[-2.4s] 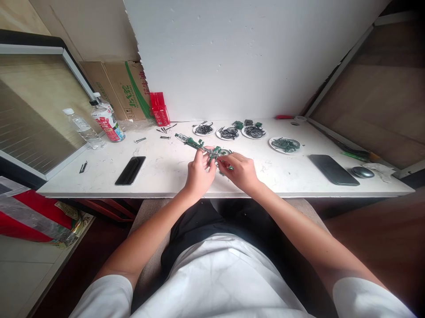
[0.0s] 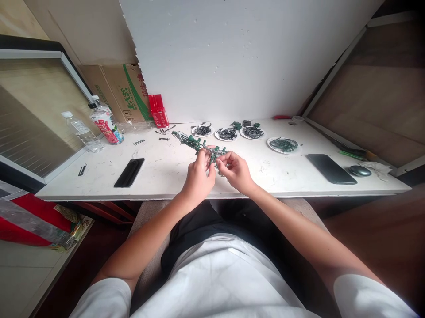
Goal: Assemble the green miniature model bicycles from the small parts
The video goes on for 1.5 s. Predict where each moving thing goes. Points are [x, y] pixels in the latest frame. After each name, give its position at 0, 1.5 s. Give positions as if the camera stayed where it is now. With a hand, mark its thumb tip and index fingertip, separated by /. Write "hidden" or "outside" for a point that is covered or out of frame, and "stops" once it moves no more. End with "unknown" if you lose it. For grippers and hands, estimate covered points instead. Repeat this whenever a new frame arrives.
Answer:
left hand: [215, 166]/[216, 148] [212, 167]/[207, 147]

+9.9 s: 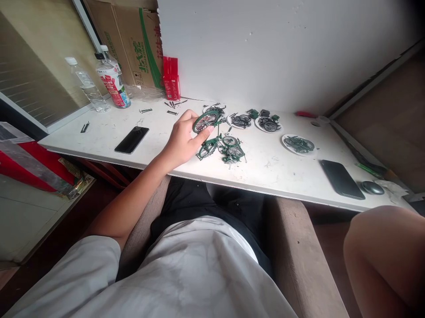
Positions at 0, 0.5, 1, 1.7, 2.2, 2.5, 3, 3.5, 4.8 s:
green miniature model bicycle: [209, 133] [209, 133] [213, 142] [227, 146] [227, 148] [227, 148] [227, 147] [228, 152] [226, 152]
left hand: [213, 128]/[207, 129] [213, 128]/[207, 130] [221, 135]/[222, 128] [227, 151]/[233, 135] [227, 151]/[236, 129] [226, 151]/[235, 131] [225, 150]/[232, 127] [228, 150]/[235, 132] [227, 151]/[231, 136]

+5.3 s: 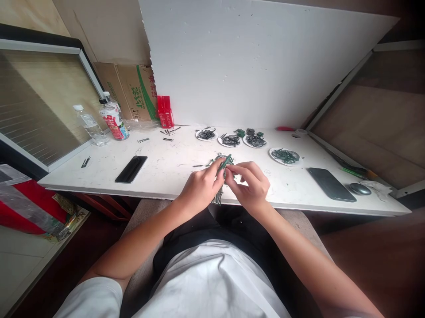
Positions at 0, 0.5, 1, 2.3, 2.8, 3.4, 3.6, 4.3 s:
left hand: [222, 172]/[224, 160] [221, 174]/[223, 164] [222, 173]/[224, 162] [223, 176]/[222, 155] [224, 175]/[222, 152] [222, 174]/[224, 151] stops

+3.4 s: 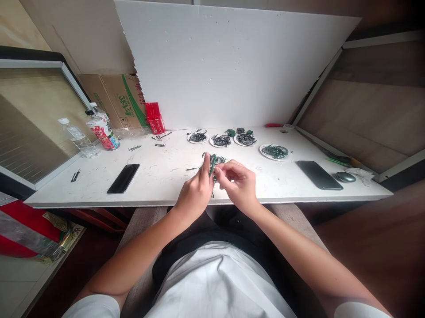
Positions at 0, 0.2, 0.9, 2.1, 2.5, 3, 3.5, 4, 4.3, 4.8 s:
left hand: [212, 176]/[211, 153] [212, 176]/[210, 154] [212, 175]/[210, 151] [210, 173]/[209, 150] [214, 176]/[209, 155] [211, 177]/[211, 168] [211, 177]/[212, 167] [214, 178]/[216, 164] [214, 178]/[213, 159] [211, 172]/[210, 157]

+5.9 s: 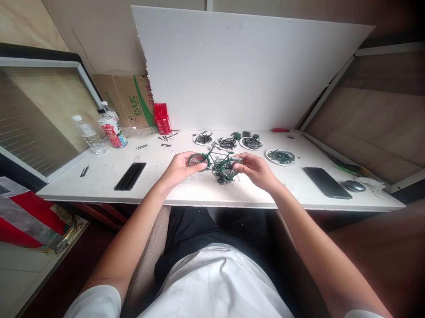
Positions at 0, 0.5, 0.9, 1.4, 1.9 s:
green miniature model bicycle: [212, 163] [211, 164] [156, 145] hidden hidden
left hand: [208, 165]/[206, 158] [208, 167]/[208, 163] [149, 150]/[146, 147] unknown
right hand: [233, 166]/[232, 159] [230, 166]/[230, 159] [235, 161]/[235, 158] [236, 163]/[235, 161] [240, 169]/[240, 168]

